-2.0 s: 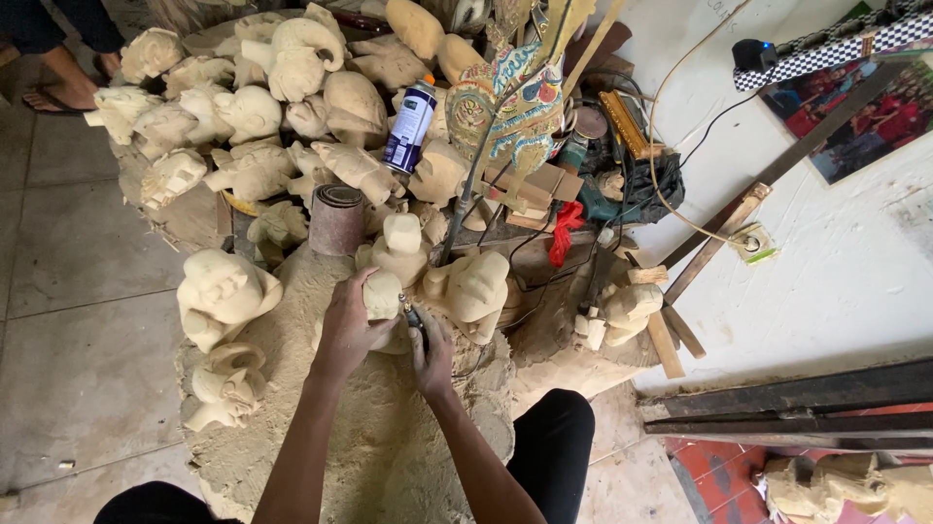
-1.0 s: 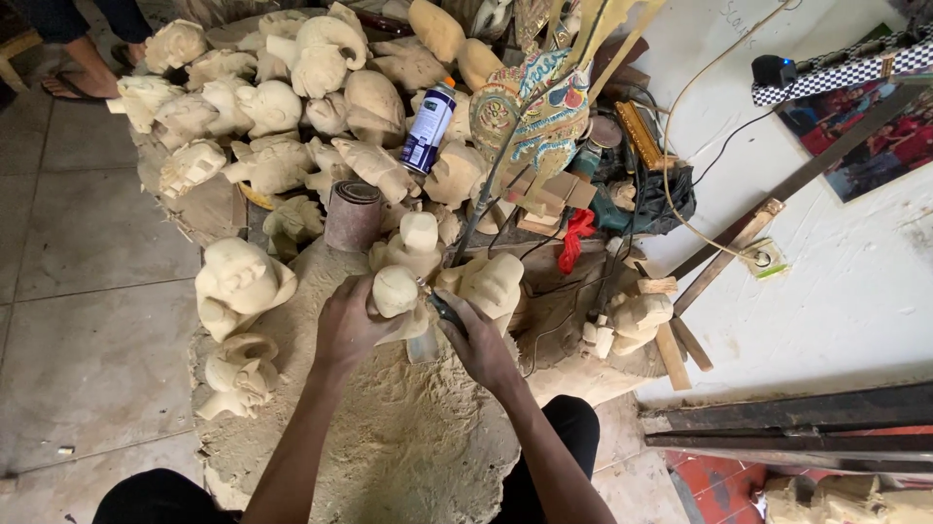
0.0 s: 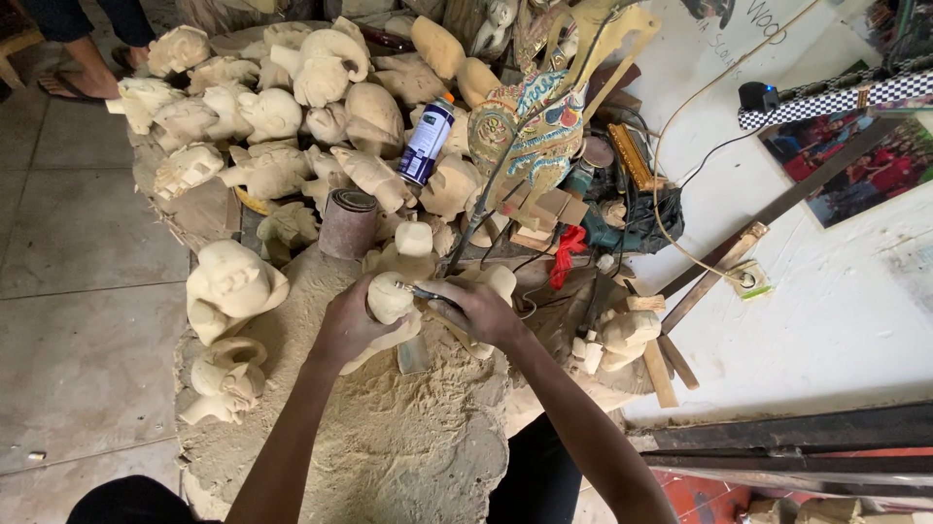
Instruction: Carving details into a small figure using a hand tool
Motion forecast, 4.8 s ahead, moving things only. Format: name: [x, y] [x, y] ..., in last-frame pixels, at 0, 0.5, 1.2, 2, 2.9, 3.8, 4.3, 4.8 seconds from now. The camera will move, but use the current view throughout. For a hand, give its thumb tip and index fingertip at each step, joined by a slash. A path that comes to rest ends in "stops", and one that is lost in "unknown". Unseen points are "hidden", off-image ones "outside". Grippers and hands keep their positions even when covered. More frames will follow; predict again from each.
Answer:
rotary carving tool: [434, 297] [439, 289] [441, 296] [447, 272] [440, 277] stops
right hand: [433, 302]/[418, 286] [445, 295]/[427, 274] [430, 300]/[429, 287] [442, 285]/[433, 273] [432, 289]/[426, 278] [433, 293]/[423, 280] [431, 286]/[421, 270] [427, 290]/[416, 277]

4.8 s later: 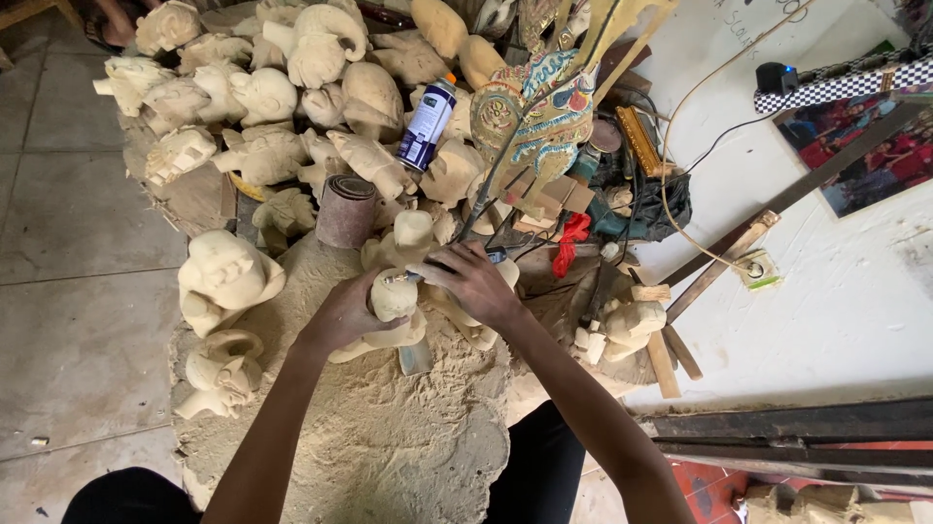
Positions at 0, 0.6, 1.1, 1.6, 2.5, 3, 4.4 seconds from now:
rotary carving tool: [439, 269] [445, 273] [446, 276] [442, 294] [430, 322] [426, 327] [436, 314]
right hand: [428, 284]/[416, 270] [440, 287]/[428, 274] [440, 288]/[429, 279] [429, 307]/[416, 295] [418, 327]/[421, 316] [416, 327]/[419, 311] [432, 318]/[433, 301]

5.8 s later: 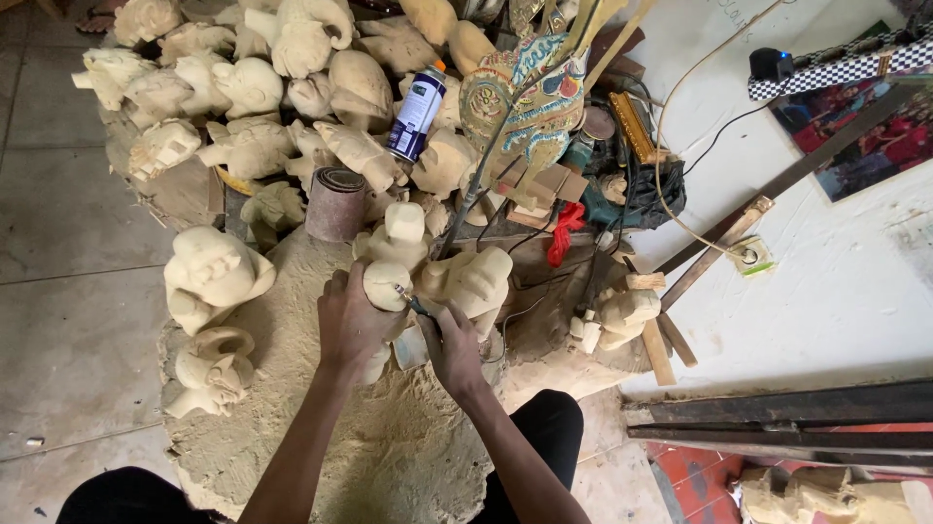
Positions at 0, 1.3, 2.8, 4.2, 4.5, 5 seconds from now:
left hand: [407, 304]/[368, 265] [404, 307]/[375, 260] [405, 307]/[376, 261] [402, 310]/[376, 260] [399, 310]/[375, 259] [395, 323]/[374, 255]

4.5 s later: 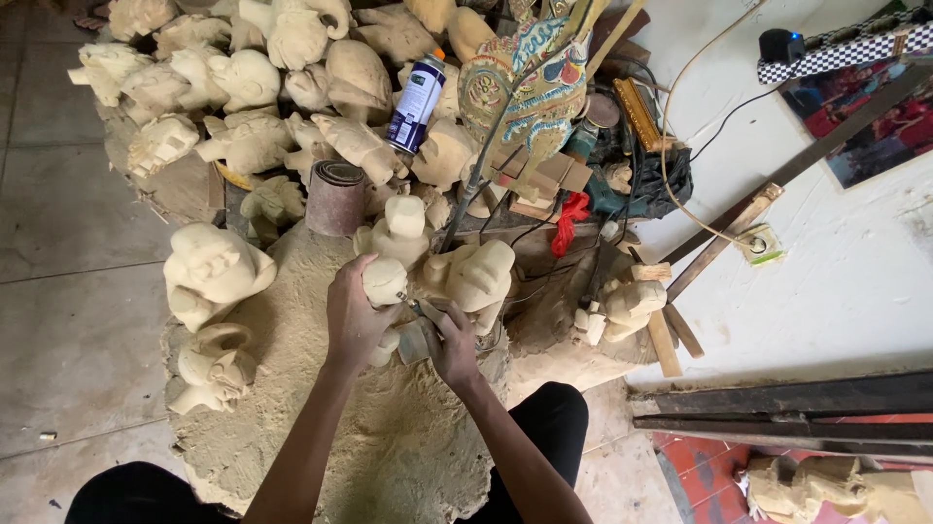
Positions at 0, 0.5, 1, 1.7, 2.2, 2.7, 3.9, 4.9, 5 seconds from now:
small pale wooden figure: [385, 291] [382, 295] [384, 295] [384, 295] [384, 287] [389, 287] [382, 295] [380, 312] [379, 312]

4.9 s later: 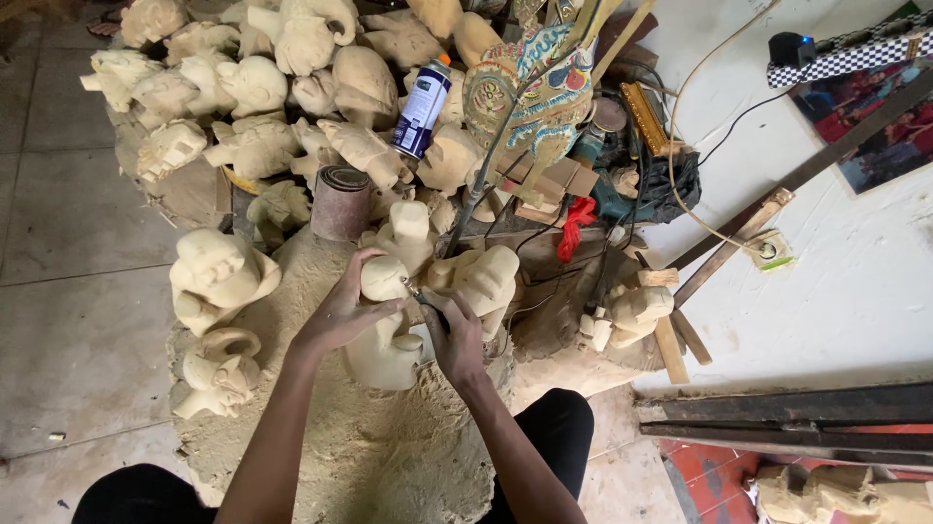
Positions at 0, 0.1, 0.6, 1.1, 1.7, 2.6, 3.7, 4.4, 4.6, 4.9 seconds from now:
left hand: [401, 304]/[385, 251] [401, 304]/[384, 252] [407, 303]/[392, 247] [417, 296]/[401, 242] [412, 298]/[396, 248] [423, 294]/[400, 240] [401, 302]/[391, 249] [407, 300]/[393, 248] stops

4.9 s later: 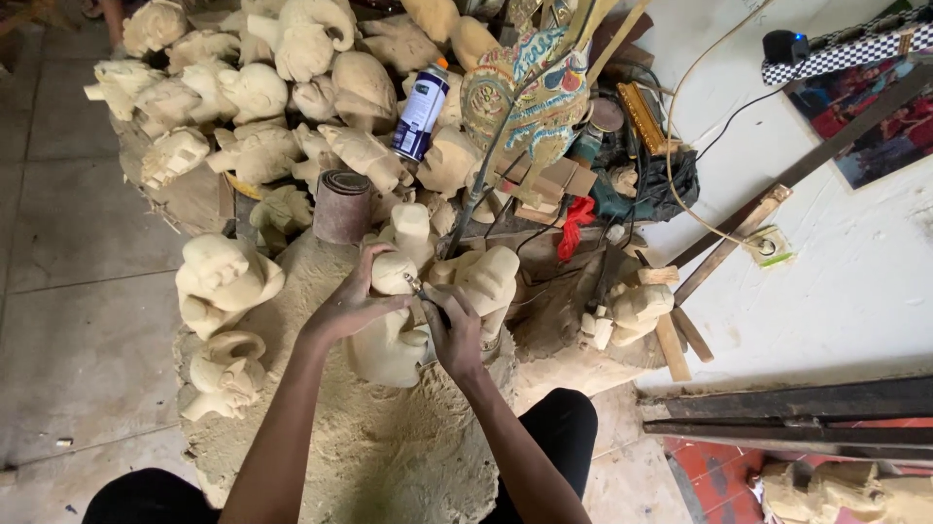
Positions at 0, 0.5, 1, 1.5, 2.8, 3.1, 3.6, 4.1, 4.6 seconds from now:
small pale wooden figure: [389, 317] [388, 316] [390, 316] [390, 316] [389, 296] [391, 295] [399, 309] stops
left hand: [410, 301]/[395, 250] [409, 300]/[395, 248] [411, 303]/[397, 251] [410, 304]/[393, 249] [405, 309]/[383, 256] [401, 310]/[386, 256] [419, 313]/[402, 268] stops

